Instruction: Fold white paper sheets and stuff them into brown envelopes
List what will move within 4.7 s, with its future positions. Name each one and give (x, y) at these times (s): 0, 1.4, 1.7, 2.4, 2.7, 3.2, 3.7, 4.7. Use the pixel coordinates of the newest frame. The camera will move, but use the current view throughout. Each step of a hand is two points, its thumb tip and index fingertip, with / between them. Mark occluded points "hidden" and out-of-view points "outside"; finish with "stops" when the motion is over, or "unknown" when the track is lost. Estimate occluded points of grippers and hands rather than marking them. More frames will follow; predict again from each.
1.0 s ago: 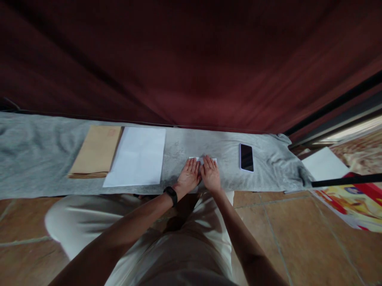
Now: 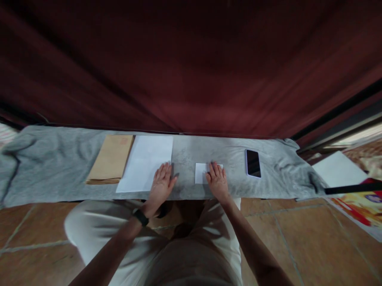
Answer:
brown envelope: (112, 157) hidden (110, 158) (80, 146) (60, 138) (167, 160) (178, 167) (185, 183)
right hand: (207, 175)/(209, 165) (215, 176)/(220, 168) (215, 176)/(220, 168) (215, 176)/(220, 168) (216, 176)/(219, 168) (193, 173)/(189, 171) (196, 173)/(193, 174) (204, 180)/(201, 181)

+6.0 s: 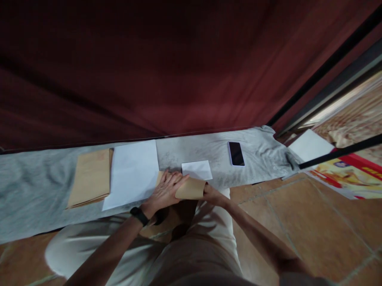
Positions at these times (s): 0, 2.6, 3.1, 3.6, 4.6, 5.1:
brown envelope: (181, 187) (190, 189) (193, 191) (183, 188) (180, 182) (180, 181)
left hand: (180, 196)/(189, 177) (188, 199)/(198, 182) (181, 197)/(196, 181) (177, 198)/(186, 176) (176, 193)/(181, 171) (177, 191)/(181, 170)

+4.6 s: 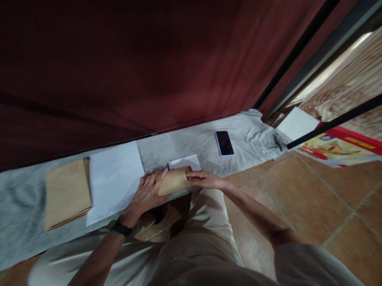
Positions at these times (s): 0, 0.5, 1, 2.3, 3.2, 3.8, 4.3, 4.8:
right hand: (187, 184)/(183, 184) (193, 173)/(190, 172) (218, 143)/(229, 140) (222, 147)/(230, 141) (228, 151)/(234, 145) (230, 150)/(235, 145) (220, 146)/(230, 141) (219, 145)/(229, 140)

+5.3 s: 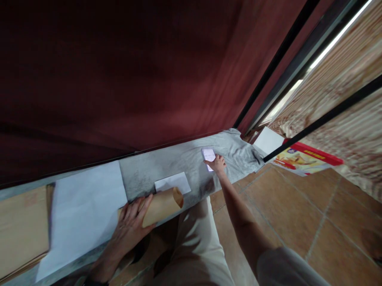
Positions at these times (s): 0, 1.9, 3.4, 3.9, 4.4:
brown envelope: (153, 208) (153, 213) (157, 214) (158, 214) (152, 208)
left hand: (150, 219)/(150, 197) (149, 227)/(152, 198) (152, 229)/(159, 199) (151, 228)/(161, 201) (150, 221)/(152, 193)
right hand: (207, 162)/(216, 157) (178, 208)/(171, 207) unknown

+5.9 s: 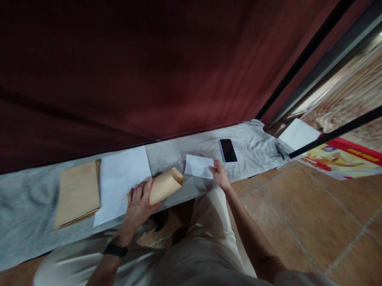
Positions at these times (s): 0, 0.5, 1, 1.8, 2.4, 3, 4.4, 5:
folded white paper sheet: (199, 167) (198, 175) (199, 179) (192, 175) (193, 174) (194, 174) hidden hidden
brown envelope: (157, 189) (159, 187) (163, 187) (173, 185) (175, 184) (175, 183) (178, 177) (184, 168)
left hand: (159, 199)/(150, 179) (162, 197)/(154, 177) (166, 197)/(159, 177) (172, 194)/(169, 174) (173, 193)/(172, 173) (175, 193)/(173, 172) (182, 196)/(178, 189) (188, 186)/(183, 183)
right hand: (209, 166)/(211, 167) (212, 172)/(206, 170) (211, 174)/(206, 177) (190, 179)/(190, 185) (192, 179)/(190, 180) (194, 179)/(195, 177) (197, 180)/(196, 178) (197, 183)/(197, 181)

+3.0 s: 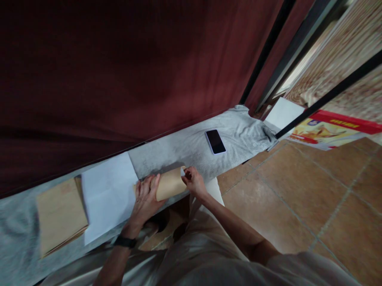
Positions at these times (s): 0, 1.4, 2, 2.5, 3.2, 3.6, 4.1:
brown envelope: (164, 186) (166, 179) (170, 169) (167, 172) stops
left hand: (166, 195)/(159, 175) (172, 197)/(169, 191) (177, 187)/(172, 183) (169, 187)/(166, 183) (172, 172)/(161, 163) (173, 172)/(167, 162) (174, 171)/(172, 161)
right hand: (183, 178)/(184, 176) (186, 178)/(185, 176) (186, 182)/(186, 179) (186, 180)/(179, 174) (179, 187)/(176, 180) stops

